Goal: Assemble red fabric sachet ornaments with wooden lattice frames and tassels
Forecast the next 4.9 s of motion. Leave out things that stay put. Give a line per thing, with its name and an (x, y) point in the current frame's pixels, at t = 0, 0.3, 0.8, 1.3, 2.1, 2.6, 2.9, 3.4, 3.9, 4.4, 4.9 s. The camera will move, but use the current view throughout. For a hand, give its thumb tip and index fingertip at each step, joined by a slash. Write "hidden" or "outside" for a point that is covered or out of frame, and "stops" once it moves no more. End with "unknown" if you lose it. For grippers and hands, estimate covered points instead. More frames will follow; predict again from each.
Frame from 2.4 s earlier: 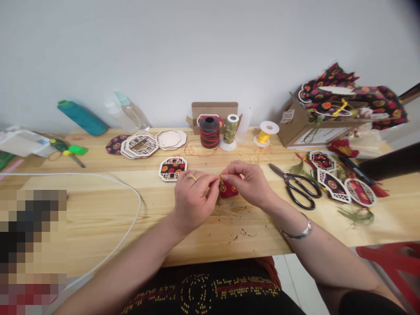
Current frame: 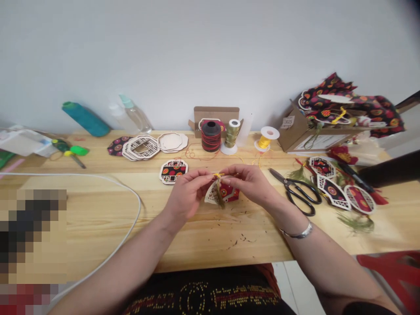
fan-shaped wooden lattice frame: (215, 192) (216, 192) (226, 198) (224, 177) (224, 172) (227, 170) (225, 167) (227, 172) (221, 166) (214, 161) (207, 156)
green tassel with yellow cord: (219, 192) (219, 192) (224, 196) (220, 187) (219, 185) (219, 184) (214, 182) (209, 192) (210, 184) (204, 179) (196, 181)
left hand: (216, 176)/(212, 176) (215, 173)/(216, 169) (223, 178)/(224, 180) (213, 169)/(212, 169) (217, 174)/(216, 172) (219, 175)/(220, 168) (213, 173)/(215, 167) (216, 175)/(216, 178) (215, 174)/(214, 174) (209, 169)/(207, 168) (202, 165)/(200, 166)
right hand: (222, 179)/(220, 176) (223, 180)/(223, 181) (224, 177)/(224, 176) (224, 174)/(225, 180) (228, 170)/(228, 171) (231, 167)/(231, 167) (233, 165)/(233, 164) (232, 169)/(231, 165) (236, 158)/(235, 168) (236, 169)/(229, 163) (238, 194)/(218, 174)

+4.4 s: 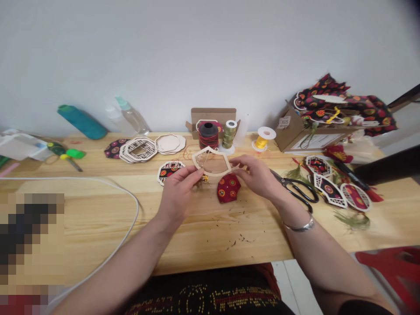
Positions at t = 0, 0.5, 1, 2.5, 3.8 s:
fan-shaped wooden lattice frame: (212, 162) (204, 157) (207, 185) (211, 197) (199, 194)
green tassel with yellow cord: (201, 180) (194, 183) (192, 205) (200, 214) (188, 211)
red patterned fabric sachet: (228, 188) (226, 190) (217, 199) stops
left hand: (206, 170)/(205, 169) (199, 166)/(198, 167) (198, 193)/(197, 197) (204, 202)/(205, 201) (192, 199)/(193, 199)
right hand: (234, 170)/(227, 164) (236, 194)/(216, 175) (215, 208)/(222, 193) (226, 201)/(227, 210) (221, 210)/(222, 186)

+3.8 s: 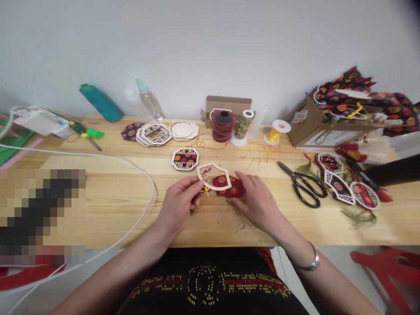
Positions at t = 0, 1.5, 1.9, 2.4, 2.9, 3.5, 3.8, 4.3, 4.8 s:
fan-shaped wooden lattice frame: (214, 178) (230, 200) (234, 210) (238, 216) (237, 206) (242, 166) (236, 158) (234, 153) (234, 154)
green tassel with yellow cord: (203, 192) (215, 207) (219, 214) (220, 206) (220, 198) (223, 169) (223, 163) (224, 163) (225, 165)
left hand: (207, 181)/(208, 182) (221, 198)/(227, 195) (227, 206)/(236, 200) (230, 211)/(238, 207) (224, 195)/(229, 201) (232, 167)/(232, 165) (228, 161)/(229, 160) (226, 165)/(227, 161) (224, 167)/(227, 162)
right hand: (231, 195)/(234, 174) (241, 184)/(233, 181) (236, 192)/(231, 191) (242, 200)/(241, 201) (244, 189)/(243, 194) (245, 149)/(246, 156) (246, 150)/(250, 167) (233, 162)/(230, 165) (233, 163)/(229, 166)

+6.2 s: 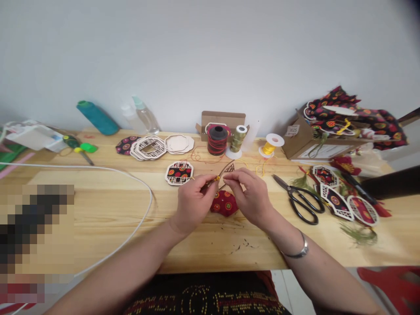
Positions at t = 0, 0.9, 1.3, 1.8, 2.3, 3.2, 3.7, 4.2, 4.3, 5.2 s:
fan-shaped wooden lattice frame: (226, 174) (230, 176) (230, 176) (230, 176) (229, 185) (230, 198) (238, 170) (239, 162) (238, 162) (231, 170)
green tassel with yellow cord: (216, 180) (219, 182) (218, 182) (218, 182) (221, 182) (221, 186) (215, 190) (209, 202) stops
left hand: (216, 182)/(219, 177) (220, 185)/(222, 180) (218, 185)/(222, 180) (218, 184)/(222, 181) (219, 186)/(225, 181) (219, 186)/(226, 183) (224, 184)/(223, 182) (226, 186)/(225, 186) (226, 185)/(224, 185) (224, 183)/(224, 182)
right hand: (227, 178)/(223, 180) (230, 179)/(225, 179) (224, 185)/(222, 188) (224, 185)/(222, 186) (228, 178)/(224, 178) (233, 182)/(232, 187) (249, 159)/(248, 163) (247, 158)/(249, 167) (245, 158)/(249, 168) (237, 165)/(240, 172)

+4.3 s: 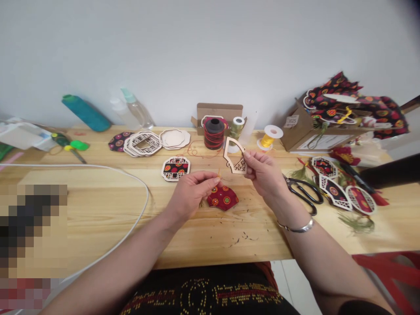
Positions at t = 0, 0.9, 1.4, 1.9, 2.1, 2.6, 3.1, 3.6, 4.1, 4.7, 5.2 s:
fan-shaped wooden lattice frame: (235, 156) (228, 164) (226, 166) (222, 164) (223, 165) (227, 168) (227, 169) (227, 170) (223, 189) (220, 186) (220, 186)
green tassel with yellow cord: (205, 198) (205, 198) (205, 197) (205, 195) (216, 179) (221, 180) (223, 182) (223, 183) (221, 182) stops
left hand: (223, 180)/(221, 180) (221, 178)/(222, 176) (220, 176)/(221, 177) (219, 174)/(218, 176) (220, 175)/(220, 176) (224, 180)/(223, 180) (225, 181)/(224, 181) (224, 181)/(225, 181) (219, 176)/(221, 168) (223, 180)/(225, 180) (222, 180)/(225, 179)
right hand: (243, 151)/(246, 161) (234, 158)/(237, 166) (232, 159)/(235, 164) (227, 169)/(224, 167) (226, 171)/(221, 173) (226, 173)/(220, 169) (227, 172)/(223, 178) (224, 173)/(219, 174) (226, 171)/(225, 178) (226, 171)/(222, 174) (222, 176)/(223, 178)

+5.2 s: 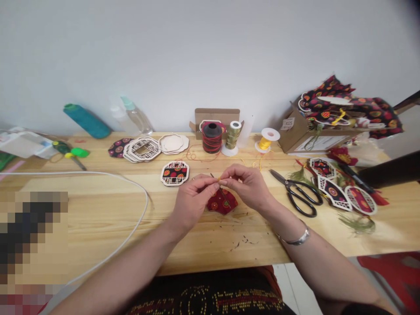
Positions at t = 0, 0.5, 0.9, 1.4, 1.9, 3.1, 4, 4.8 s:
left hand: (220, 184)/(223, 182) (219, 185)/(224, 182) (219, 186)/(224, 183) (218, 185)/(220, 182) (217, 186)/(221, 184) (213, 185)/(218, 182) (216, 184)/(217, 185) (216, 187)/(219, 191)

